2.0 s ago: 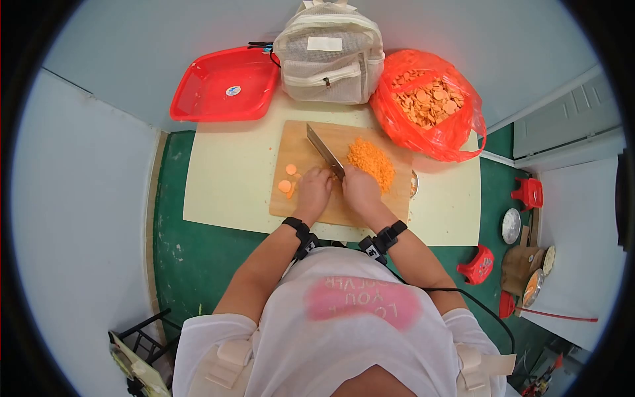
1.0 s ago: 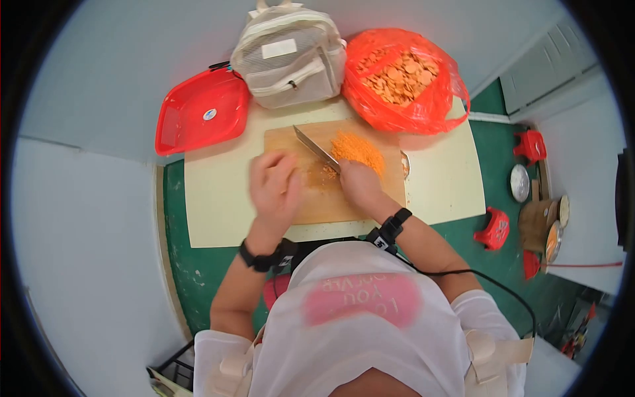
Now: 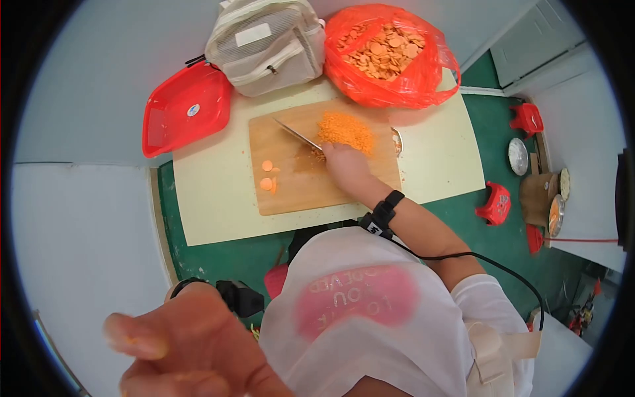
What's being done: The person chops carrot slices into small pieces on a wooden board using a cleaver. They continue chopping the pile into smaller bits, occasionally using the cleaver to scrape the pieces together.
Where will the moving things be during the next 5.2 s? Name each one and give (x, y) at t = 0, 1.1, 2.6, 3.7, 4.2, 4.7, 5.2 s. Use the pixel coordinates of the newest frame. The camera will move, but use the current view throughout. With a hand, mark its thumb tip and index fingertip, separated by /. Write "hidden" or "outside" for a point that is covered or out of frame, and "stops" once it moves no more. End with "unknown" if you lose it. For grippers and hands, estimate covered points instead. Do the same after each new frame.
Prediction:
right hand: (332, 160)/(331, 156) (331, 159)/(330, 155) (328, 158)/(329, 152) (328, 157)/(327, 152) (327, 158)/(327, 152) (342, 150)/(341, 143) (346, 152)/(343, 147)

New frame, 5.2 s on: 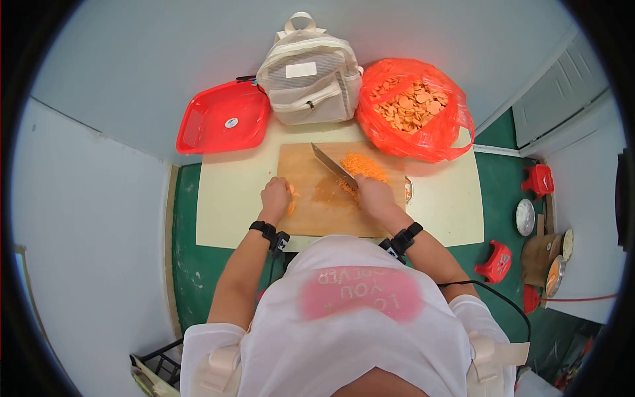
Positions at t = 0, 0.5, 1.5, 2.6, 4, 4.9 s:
steel cleaver: (335, 167) (334, 173) (332, 178) (339, 178) (321, 194) (316, 192)
small stack of carrot slices: (288, 186) (292, 188) hidden (328, 205) (334, 209) hidden
left hand: (287, 190)/(286, 188) (294, 193)/(289, 186) (304, 190)/(305, 191) (323, 211)/(323, 206) (331, 211)/(335, 208) (330, 210)/(333, 207)
right hand: (362, 190)/(361, 185) (361, 194)/(360, 190) (357, 196)/(355, 186) (358, 200)/(360, 189) (343, 218)/(344, 211) (336, 214)/(337, 208)

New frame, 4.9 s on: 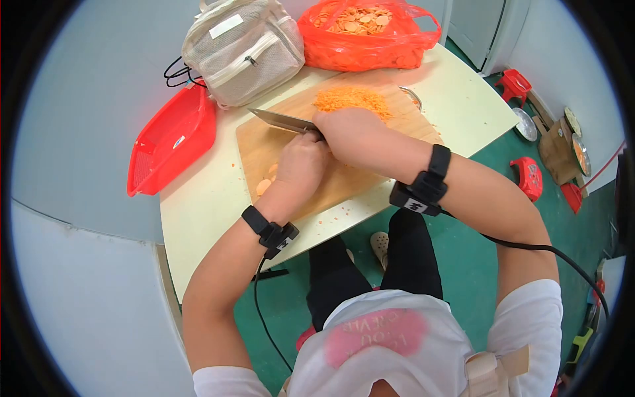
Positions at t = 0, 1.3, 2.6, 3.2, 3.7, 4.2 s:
right hand: (331, 141)/(329, 135) (321, 134)/(318, 128) (328, 135)/(324, 131) (323, 135)/(319, 131) stops

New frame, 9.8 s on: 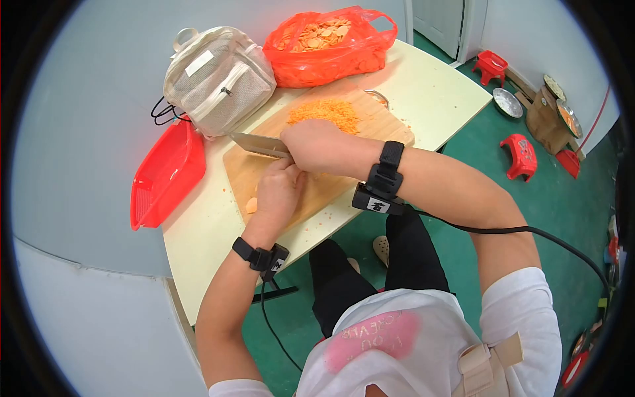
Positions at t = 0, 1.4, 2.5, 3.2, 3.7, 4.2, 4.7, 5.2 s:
steel cleaver: (262, 145) (266, 135) (287, 123) (284, 127) (277, 128) (275, 129) (267, 127) (265, 124)
small stack of carrot slices: hidden (297, 163) (308, 156) stops
left hand: (303, 173)/(304, 167) (292, 172)/(292, 167) (305, 164)/(302, 157) (302, 165)/(301, 152) (303, 161)/(300, 158) stops
right hand: (300, 158)/(298, 152) (303, 151)/(302, 144) (327, 134)/(324, 129) (319, 141)/(318, 138) (312, 141)/(310, 138) (306, 142)/(307, 137) (302, 145)/(303, 138) (300, 143)/(299, 135)

